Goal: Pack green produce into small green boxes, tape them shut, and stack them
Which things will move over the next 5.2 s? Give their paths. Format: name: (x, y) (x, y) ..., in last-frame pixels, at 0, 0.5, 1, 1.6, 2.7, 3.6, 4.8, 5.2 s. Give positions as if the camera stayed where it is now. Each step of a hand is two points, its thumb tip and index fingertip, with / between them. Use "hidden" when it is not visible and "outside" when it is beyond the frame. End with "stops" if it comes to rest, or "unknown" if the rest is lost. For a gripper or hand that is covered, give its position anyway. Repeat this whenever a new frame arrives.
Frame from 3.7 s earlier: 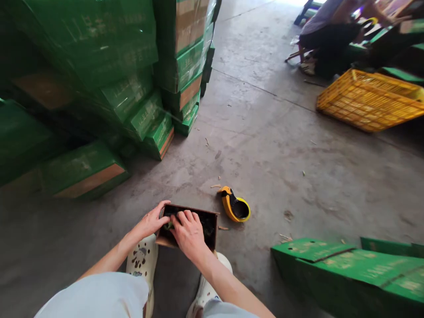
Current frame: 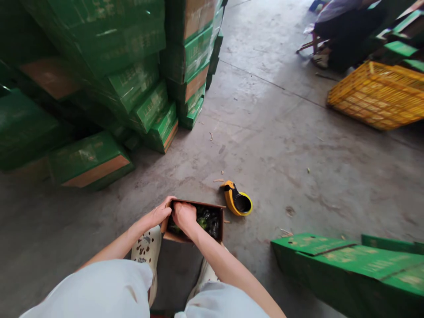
wrapped green produce: (180, 226) (180, 225) (177, 220) (178, 222) (192, 222) (191, 223) (195, 231) (195, 231)
left hand: (169, 212)/(176, 200) (169, 211)/(177, 200) (170, 210)/(176, 199) (169, 211)/(175, 197) (180, 219)/(172, 200) (181, 222)/(176, 206) (184, 227)/(178, 208) (184, 204)/(180, 204)
right hand: (176, 208)/(176, 208) (176, 208)/(176, 207) (182, 213)/(180, 214) (177, 227)/(179, 225) (202, 235)/(203, 238) (194, 234)/(190, 233) (211, 225)/(222, 229) (212, 226)/(223, 231)

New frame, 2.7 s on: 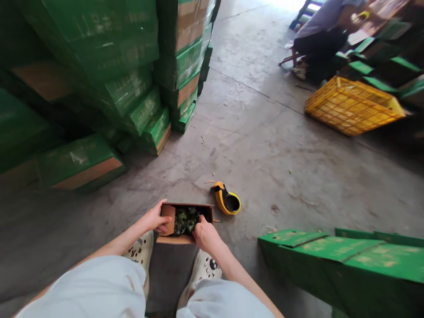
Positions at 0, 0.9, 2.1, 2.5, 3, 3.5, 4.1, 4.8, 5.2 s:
small green cardboard box: (185, 224) (187, 228) (187, 228) (187, 230) (185, 233) (193, 220) (198, 224) (197, 226) (201, 222)
left hand: (173, 219)/(165, 200) (173, 221)/(169, 206) (177, 226)/(171, 207) (177, 203)/(172, 204) (170, 226)/(168, 212) (175, 208)/(182, 195) (188, 224)/(193, 203) (183, 234)/(193, 207) (182, 234)/(194, 207)
right hand: (194, 233)/(195, 236) (186, 232)/(183, 232) (202, 223)/(212, 226) (203, 223)/(213, 228) (209, 219)/(210, 216) (198, 246)/(201, 220) (196, 222)/(196, 208) (199, 218)/(204, 202) (219, 196)/(229, 193)

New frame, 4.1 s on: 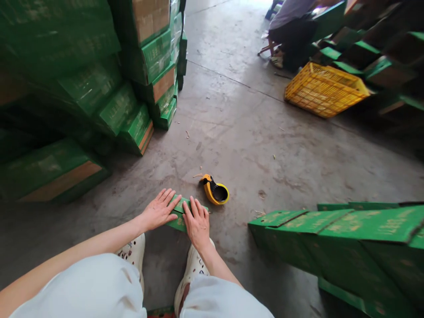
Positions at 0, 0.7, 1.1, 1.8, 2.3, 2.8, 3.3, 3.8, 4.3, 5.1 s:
small green cardboard box: (184, 216) (183, 218) (188, 214) (184, 211) (176, 215) (158, 207) (158, 207) (158, 207) (169, 208) (180, 212)
yellow tape dispenser: (215, 190) (215, 190) (215, 187) (206, 195) (184, 211) (182, 211) (178, 209) (185, 215) (183, 215) (185, 218)
left hand: (176, 218)/(180, 197) (173, 228)/(180, 201) (172, 229)/(181, 201) (172, 228)/(181, 200) (170, 225)/(180, 199) (166, 195)/(169, 199) (154, 190)/(153, 194) (141, 188)/(141, 192) (159, 197)/(159, 196) (166, 223)/(179, 195)
right hand: (184, 215)/(183, 201) (186, 210)/(191, 194) (206, 187)/(216, 183) (202, 192)/(208, 180) (180, 214)/(187, 215) (177, 212)/(183, 214) (175, 211)/(185, 216) (180, 213)/(194, 220) (179, 212)/(194, 218) (188, 219)/(200, 225)

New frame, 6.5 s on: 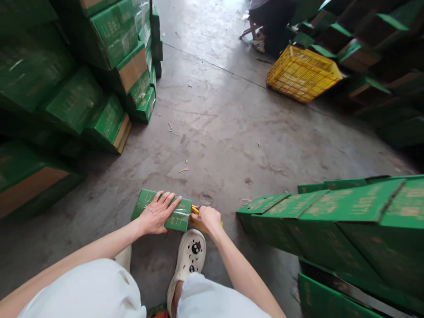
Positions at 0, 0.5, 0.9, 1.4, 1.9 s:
small green cardboard box: (162, 211) (163, 206) (159, 202) stops
yellow tape dispenser: (204, 220) (206, 209) (182, 223) (177, 224) (192, 235)
left hand: (170, 228)/(181, 199) (159, 220)/(163, 192) (161, 193)/(164, 198) (156, 199)/(157, 201) (144, 175)/(146, 176)
right hand: (195, 216)/(201, 216) (205, 211)/(215, 216) (186, 222)/(191, 228) (179, 225)/(191, 232) (191, 232)/(198, 242)

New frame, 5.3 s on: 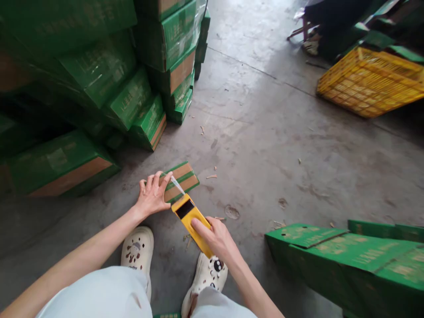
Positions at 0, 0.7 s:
yellow tape dispenser: (193, 223) (189, 212)
right hand: (193, 219)/(203, 233) (183, 200)/(188, 209)

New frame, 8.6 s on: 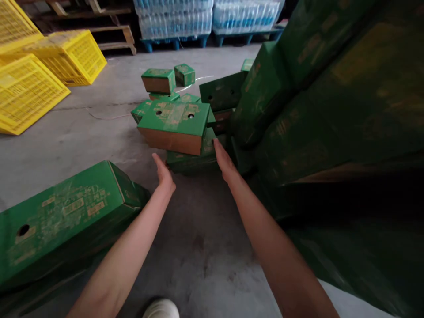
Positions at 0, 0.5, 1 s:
small green cardboard box: (174, 126) (196, 131) (194, 141)
left hand: (152, 153)/(169, 154) (148, 154)/(161, 146) (188, 147)/(183, 140)
right hand: (217, 138)/(211, 137) (222, 158)/(225, 148) (196, 158)/(195, 153)

